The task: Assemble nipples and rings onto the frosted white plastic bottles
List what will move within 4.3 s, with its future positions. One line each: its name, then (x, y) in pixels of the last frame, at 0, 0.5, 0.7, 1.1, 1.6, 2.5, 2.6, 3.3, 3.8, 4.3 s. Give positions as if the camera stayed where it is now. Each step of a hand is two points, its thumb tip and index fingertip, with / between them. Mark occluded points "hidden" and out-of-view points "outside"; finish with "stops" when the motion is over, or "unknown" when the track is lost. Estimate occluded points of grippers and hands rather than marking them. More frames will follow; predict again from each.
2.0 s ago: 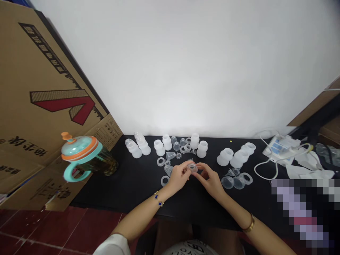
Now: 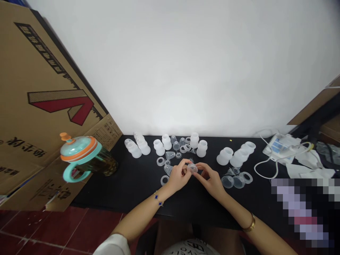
left hand: (190, 170)/(192, 165) (190, 170)/(192, 166) (189, 170)/(192, 166) (190, 167)/(194, 163) (195, 170)/(190, 158) (189, 161)/(191, 162) (190, 162)/(190, 162) (192, 163)/(193, 165) (193, 166)/(195, 167) (194, 166)/(196, 168)

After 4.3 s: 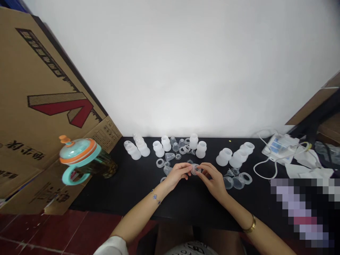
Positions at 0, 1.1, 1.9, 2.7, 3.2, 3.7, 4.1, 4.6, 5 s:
right hand: (198, 172)/(196, 169) (199, 173)/(198, 174) (200, 172)/(198, 173) (196, 175)/(195, 172) (195, 176)/(193, 172) (195, 176)/(194, 176) (195, 177)/(195, 177) (195, 177)/(195, 177) (195, 174)/(196, 172)

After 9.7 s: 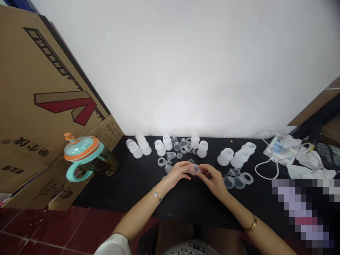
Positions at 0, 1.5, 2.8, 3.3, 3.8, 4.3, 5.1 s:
left hand: (193, 164)/(194, 166) (199, 176)/(191, 180) (197, 173)/(191, 170) (195, 167)/(196, 169) (196, 170)/(197, 170) stops
right hand: (197, 172)/(196, 169) (197, 168)/(199, 177) (199, 167)/(196, 167) (199, 169)/(199, 167) (198, 171)/(198, 168) (199, 171)/(198, 170) (199, 171)/(198, 172)

